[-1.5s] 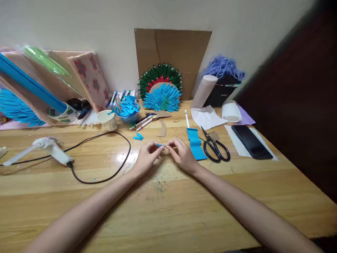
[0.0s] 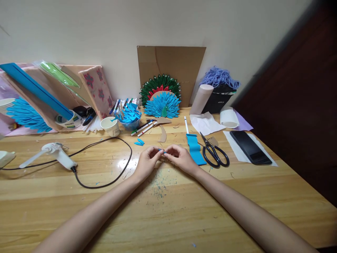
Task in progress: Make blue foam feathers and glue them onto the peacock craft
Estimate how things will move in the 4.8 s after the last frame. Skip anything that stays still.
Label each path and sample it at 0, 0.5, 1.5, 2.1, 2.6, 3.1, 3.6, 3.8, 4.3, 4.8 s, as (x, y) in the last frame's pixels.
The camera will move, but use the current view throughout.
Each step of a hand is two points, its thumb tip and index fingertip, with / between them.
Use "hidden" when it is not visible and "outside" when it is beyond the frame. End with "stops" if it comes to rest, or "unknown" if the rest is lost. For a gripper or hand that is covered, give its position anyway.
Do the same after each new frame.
small blue foam feather: (161, 151) (163, 152) (165, 150) (163, 154) (89, 183) (37, 166) (47, 166) (51, 166) stops
white hot glue gun: (61, 155) (61, 155) (61, 155) (61, 155) (61, 155) (58, 158) (71, 162) stops
left hand: (164, 152)/(164, 152) (164, 151)/(163, 154) (166, 154)/(164, 158) (161, 150)/(161, 155) (83, 181)/(88, 181) (26, 165)/(35, 164) (37, 165)/(45, 165) (43, 165)/(49, 165) (44, 165)/(50, 167) (46, 165)/(51, 167)
right hand: (164, 155)/(164, 155) (165, 153)/(167, 153) (169, 148)/(170, 150) (166, 154)/(165, 149) (138, 165)/(139, 168) (57, 166)/(59, 164) (73, 175)/(77, 174) (73, 176)/(78, 178) (75, 176)/(84, 180) (74, 175)/(84, 179)

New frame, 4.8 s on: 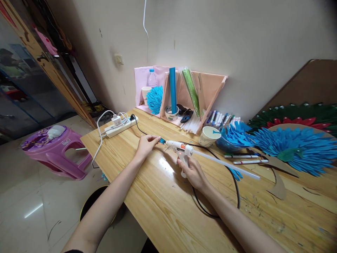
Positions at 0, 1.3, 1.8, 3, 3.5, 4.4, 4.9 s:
small blue foam feather: (162, 141) (162, 142) (162, 142) (162, 141) (162, 141) (164, 152) (274, 198)
white hot glue gun: (181, 148) (182, 149) (181, 148) (181, 150) (180, 150) (170, 136) (171, 134)
left hand: (162, 137)/(161, 140) (163, 138)/(161, 141) (162, 138)/(161, 140) (162, 138)/(161, 140) (162, 138)/(161, 140) (164, 148)/(162, 153) (278, 190)/(265, 194)
right hand: (178, 159)/(179, 166) (179, 158)/(179, 165) (179, 159)/(179, 165) (178, 161)/(181, 168) (178, 161)/(181, 169) (174, 148)/(175, 143) (305, 219)/(303, 210)

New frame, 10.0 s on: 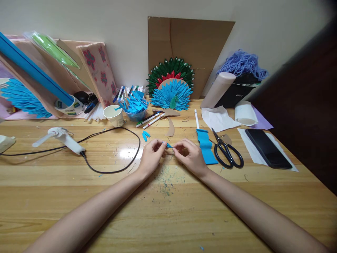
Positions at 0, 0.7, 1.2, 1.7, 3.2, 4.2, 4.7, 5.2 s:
small blue foam feather: (168, 145) (168, 146) (169, 146) (169, 146) (169, 146) (168, 141) (168, 141) (187, 127)
right hand: (175, 149)/(174, 150) (175, 149)/(174, 150) (175, 149)/(174, 150) (175, 149)/(175, 150) (175, 149)/(175, 149) (176, 144)/(175, 145) (176, 144)/(175, 145) (192, 134)/(190, 135)

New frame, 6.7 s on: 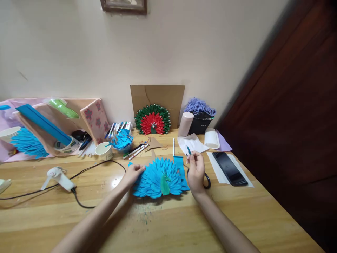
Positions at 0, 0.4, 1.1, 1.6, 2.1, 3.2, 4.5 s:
small blue foam feather: (189, 150) (127, 175) (48, 214) (36, 210) (37, 209) (37, 209) (121, 194)
white hot glue gun: (62, 179) (62, 179) (62, 179) (59, 188) (60, 199) (60, 199) (59, 181)
blue foam peacock craft: (160, 179) (164, 186) stops
left hand: (148, 165)/(145, 171) (115, 174)/(120, 173) (39, 214)/(48, 210) (28, 213)/(30, 211) (31, 211)/(31, 210) (30, 211)/(29, 211) (121, 197)/(123, 189)
right hand: (191, 155)/(189, 156) (133, 177)/(133, 178) (73, 202)/(77, 197) (55, 203)/(56, 201) (57, 214)/(59, 215) (57, 213)/(55, 211) (123, 193)/(123, 192)

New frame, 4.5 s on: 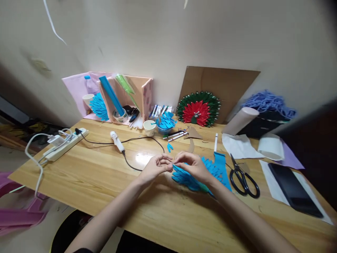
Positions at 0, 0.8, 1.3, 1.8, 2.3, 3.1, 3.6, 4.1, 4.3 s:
small blue foam feather: (173, 164) (215, 178) (228, 171) (231, 168) (214, 168) (214, 170) (207, 172) (201, 171) (200, 171)
blue foam peacock craft: (203, 174) (203, 174) (203, 174) (192, 175) (174, 170) (169, 168) stops
left hand: (174, 167)/(172, 161) (213, 177)/(209, 173) (177, 161)/(174, 162) (190, 165)/(182, 164) (175, 157)/(171, 152) (198, 174)/(197, 175) stops
right hand: (176, 164)/(174, 164) (222, 186)/(223, 185) (231, 176)/(230, 176) (233, 172)/(231, 171) (217, 173)/(219, 171) (217, 174)/(218, 174) (211, 175)/(210, 176) (203, 173)/(201, 174) (202, 173)/(200, 172)

